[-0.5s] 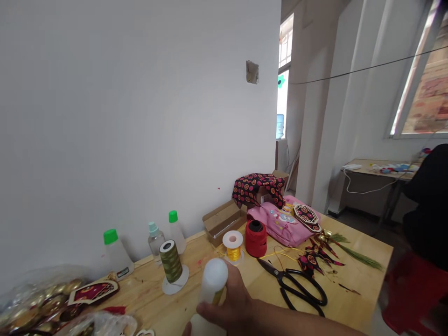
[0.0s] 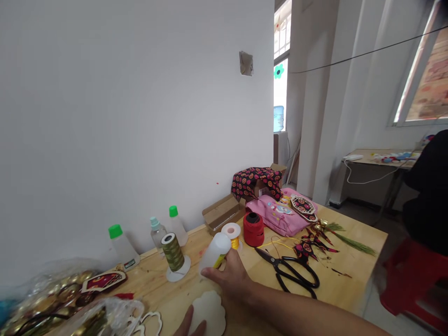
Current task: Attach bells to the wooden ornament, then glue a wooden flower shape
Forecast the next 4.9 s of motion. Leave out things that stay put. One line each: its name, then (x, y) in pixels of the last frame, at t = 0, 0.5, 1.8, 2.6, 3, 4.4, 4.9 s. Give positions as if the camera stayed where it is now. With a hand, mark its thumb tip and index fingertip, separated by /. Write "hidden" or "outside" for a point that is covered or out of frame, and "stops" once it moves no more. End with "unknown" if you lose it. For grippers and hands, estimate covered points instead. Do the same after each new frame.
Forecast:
white glue bottle with yellow label: (215, 255) (221, 252) (214, 256) (209, 267) (211, 265) (208, 273) (207, 277)
right hand: (202, 272)/(209, 259) (207, 267)/(214, 259) (205, 261)/(208, 256) (198, 288)/(209, 274) (200, 284)/(210, 272) (200, 293)/(204, 273) (196, 303)/(201, 273)

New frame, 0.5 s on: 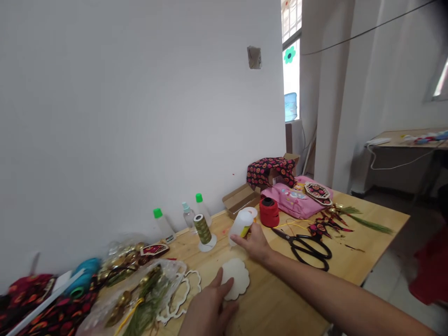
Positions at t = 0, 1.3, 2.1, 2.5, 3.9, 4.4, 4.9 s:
white glue bottle with yellow label: (241, 227) (236, 230) (232, 237) (233, 237) (231, 242) (231, 244) (234, 238)
right hand: (230, 237)/(235, 233) (228, 232)/(230, 230) (225, 251)/(232, 243) (226, 249)/(233, 242) (226, 255)/(228, 242) (225, 261)/(226, 242) (227, 253)/(231, 242)

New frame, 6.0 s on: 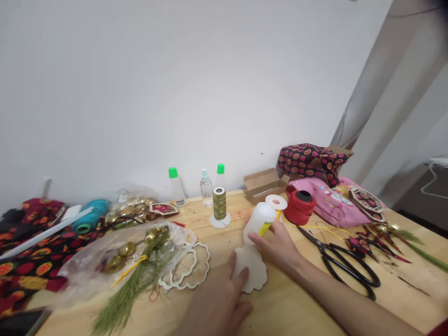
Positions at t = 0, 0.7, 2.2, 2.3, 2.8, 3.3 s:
right hand: (250, 234)/(253, 227) (249, 237)/(254, 237) (251, 231)/(254, 227) (251, 231)/(254, 226) (253, 229)/(256, 224) (250, 233)/(253, 228)

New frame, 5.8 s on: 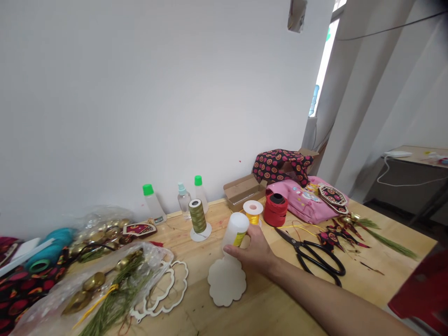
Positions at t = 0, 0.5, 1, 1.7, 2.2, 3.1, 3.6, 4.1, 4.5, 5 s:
white glue bottle with yellow label: (234, 234) (235, 235) (240, 228) (242, 227) (237, 231) (238, 228) (237, 230) (237, 227) (240, 227) (238, 230)
right hand: (226, 247)/(235, 241) (226, 246)/(234, 240) (229, 239)/(235, 230) (232, 239)/(238, 235) (229, 243)/(234, 241) (230, 242)/(234, 238) (229, 244)/(233, 239) (229, 241)/(233, 234) (231, 239)/(235, 232) (229, 245)/(235, 239)

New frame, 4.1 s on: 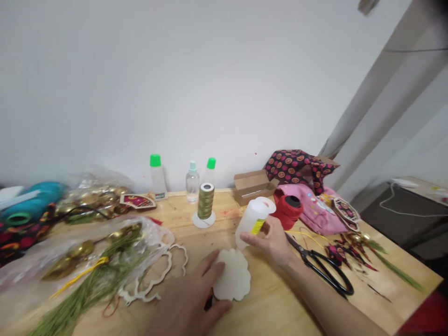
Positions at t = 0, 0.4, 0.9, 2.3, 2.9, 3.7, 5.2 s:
white glue bottle with yellow label: (252, 222) (255, 222) (252, 226) (264, 217) (265, 217) (274, 225) (255, 228)
solid wooden flower shape: (231, 274) (233, 272) (232, 274) (230, 275) (234, 275) (236, 283) (235, 283)
left hand: (220, 297)/(224, 268) (222, 295)/(224, 265) (224, 297)/(226, 267) (235, 304)/(223, 249) (220, 296)/(231, 246) (231, 312)/(233, 244) (227, 305)/(230, 246)
right hand: (242, 236)/(245, 229) (244, 234)/(248, 227) (242, 241)/(247, 235) (256, 224)/(254, 214) (260, 221)/(257, 215) (269, 219)/(270, 211) (243, 219)/(249, 221)

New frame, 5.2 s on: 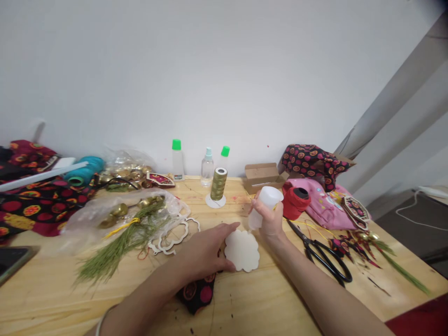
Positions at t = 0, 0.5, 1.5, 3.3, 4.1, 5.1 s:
white glue bottle with yellow label: (262, 208) (268, 209) (268, 217) (270, 236) (282, 211) (271, 227)
left hand: (233, 267)/(238, 223) (234, 265)/(238, 224) (235, 266)/(238, 226) (238, 267)/(242, 232) (231, 240)/(236, 222) (240, 251)/(243, 233)
right hand: (253, 200)/(258, 202) (256, 204)/(260, 207) (252, 217)/(257, 218) (258, 237)/(260, 229) (274, 205)/(275, 201) (257, 230)/(259, 227)

